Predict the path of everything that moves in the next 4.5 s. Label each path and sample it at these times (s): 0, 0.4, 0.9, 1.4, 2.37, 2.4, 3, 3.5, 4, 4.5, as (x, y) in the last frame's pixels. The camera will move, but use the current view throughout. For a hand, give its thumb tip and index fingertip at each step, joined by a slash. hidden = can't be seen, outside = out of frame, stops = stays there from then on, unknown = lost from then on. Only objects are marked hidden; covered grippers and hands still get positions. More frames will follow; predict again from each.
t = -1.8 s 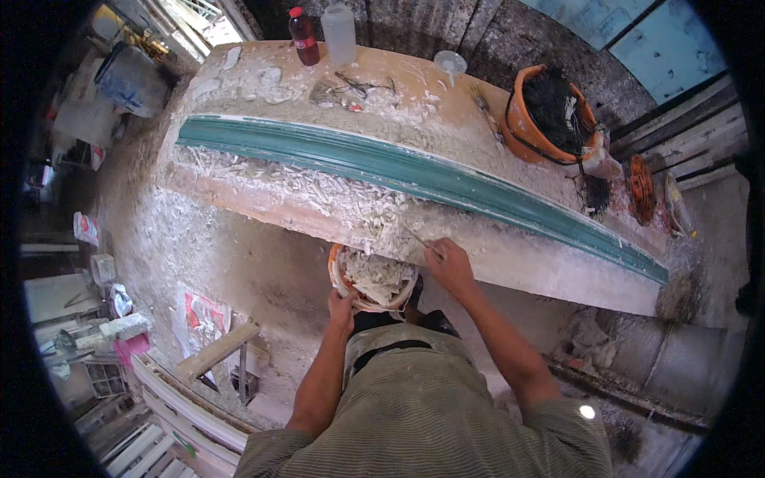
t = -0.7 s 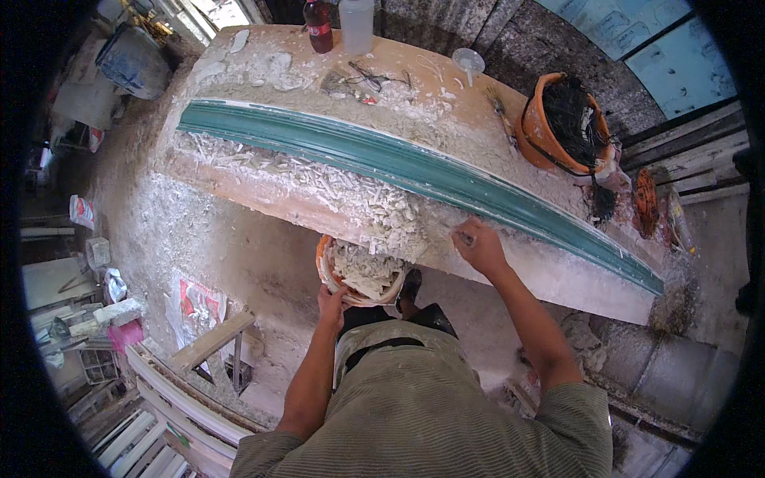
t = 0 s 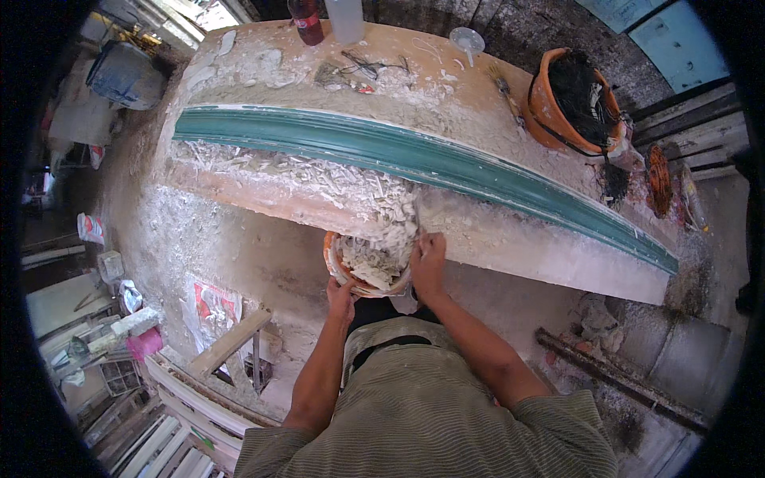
orange bucket of plaster scraps: (369, 261) (369, 262) (364, 258) (363, 260) (344, 258) (344, 257) (340, 254) (340, 256) (332, 255) (339, 254)
metal putty knife: (420, 229) (431, 205) (450, 228) (430, 224) (498, 244) (498, 243) (526, 240) (502, 247) (385, 228) (395, 214)
left hand: (354, 280)/(348, 269) (353, 282)/(346, 274) (353, 282)/(346, 274) (351, 283)/(344, 274) (328, 273)/(324, 261) (326, 272)/(323, 259) (314, 268)/(312, 254) (316, 268)/(314, 255) (313, 269)/(311, 260) (323, 276)/(318, 268)
right hand: (417, 243)/(418, 231) (433, 226)/(432, 215) (462, 248)/(456, 234) (431, 233)/(427, 224) (472, 254)/(484, 246) (480, 255)/(491, 250) (513, 248)/(523, 250) (487, 256)/(489, 256) (381, 235)/(386, 218) (415, 242)/(405, 222)

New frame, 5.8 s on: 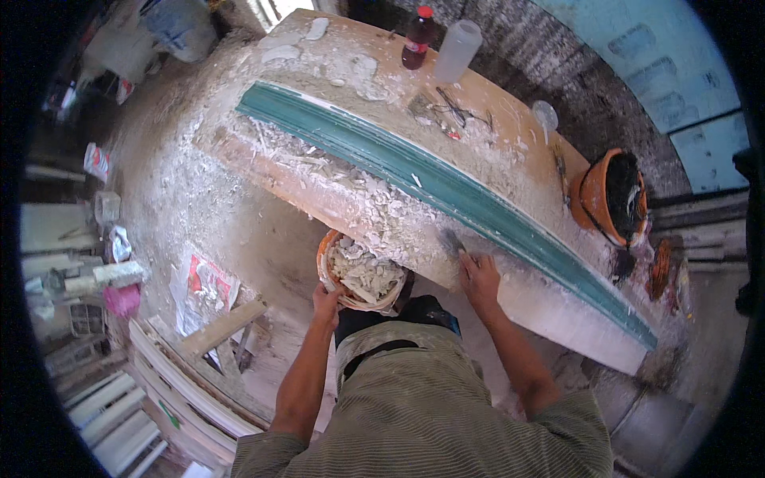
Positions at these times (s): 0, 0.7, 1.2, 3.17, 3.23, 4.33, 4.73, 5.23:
metal putty knife: (455, 245) (422, 240) (437, 223) (491, 299) (502, 305) (419, 214) (422, 214) (424, 226)
right hand: (457, 259)/(457, 246) (422, 258)/(425, 257) (438, 244)/(440, 243) (476, 299)/(484, 291) (493, 307)/(500, 303) (414, 228)/(414, 217) (418, 227)/(419, 217) (420, 239)/(420, 227)

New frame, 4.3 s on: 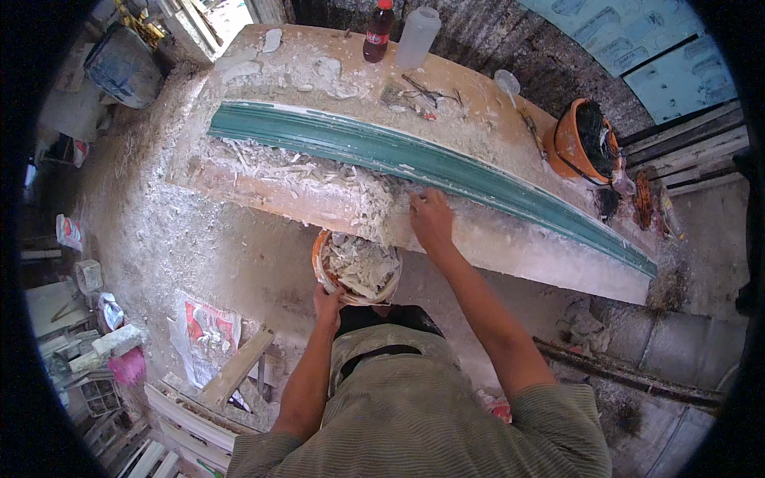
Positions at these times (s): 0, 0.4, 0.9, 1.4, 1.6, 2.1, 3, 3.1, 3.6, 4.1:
orange bucket of plaster scraps: (356, 265) (357, 265) (358, 264) (357, 265) (355, 265) (351, 267) (338, 272) (335, 271) (331, 272) (327, 272)
metal putty knife: (412, 198) (416, 197) (420, 208) (385, 227) (363, 222) (376, 216) (391, 214) (392, 222) (363, 203) (352, 203)
left hand: (344, 290)/(336, 280) (343, 290)/(336, 280) (343, 291)/(336, 280) (343, 291)/(336, 280) (343, 291)/(335, 280) (339, 296)/(330, 284) (327, 304)/(318, 294) (324, 304)/(316, 293) (318, 303)/(311, 293) (313, 304)/(305, 293)
right hand: (411, 212)/(409, 202) (415, 210)/(414, 201) (419, 222)/(417, 210) (394, 242)/(387, 229) (383, 240)/(372, 228) (393, 237)/(388, 225) (397, 237)/(395, 225) (397, 234)/(394, 224) (376, 223)/(374, 215) (359, 222)/(358, 214)

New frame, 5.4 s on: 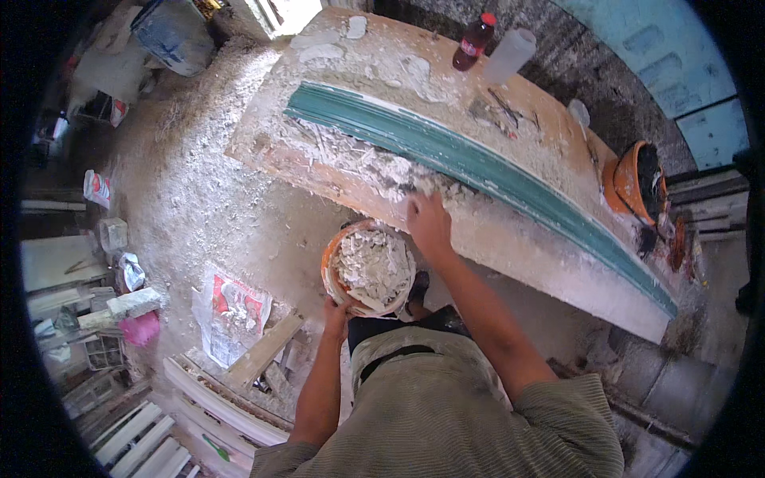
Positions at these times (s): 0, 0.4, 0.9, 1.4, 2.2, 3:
orange bucket of plaster scraps: (368, 268) (367, 267) (367, 266) (354, 264) (335, 259) (356, 266)
metal putty knife: (410, 192) (412, 188) (482, 211) (462, 225) (483, 226) (471, 219)
left hand: (351, 300)/(344, 289) (351, 299)/(344, 287) (352, 298)/(343, 286) (333, 294)/(326, 282) (310, 283)/(306, 268) (335, 297)/(328, 282)
right hand: (414, 210)/(416, 204) (418, 208)/(424, 200) (474, 238)/(479, 224) (459, 233)/(465, 221) (484, 242)/(483, 229) (475, 240)/(477, 234)

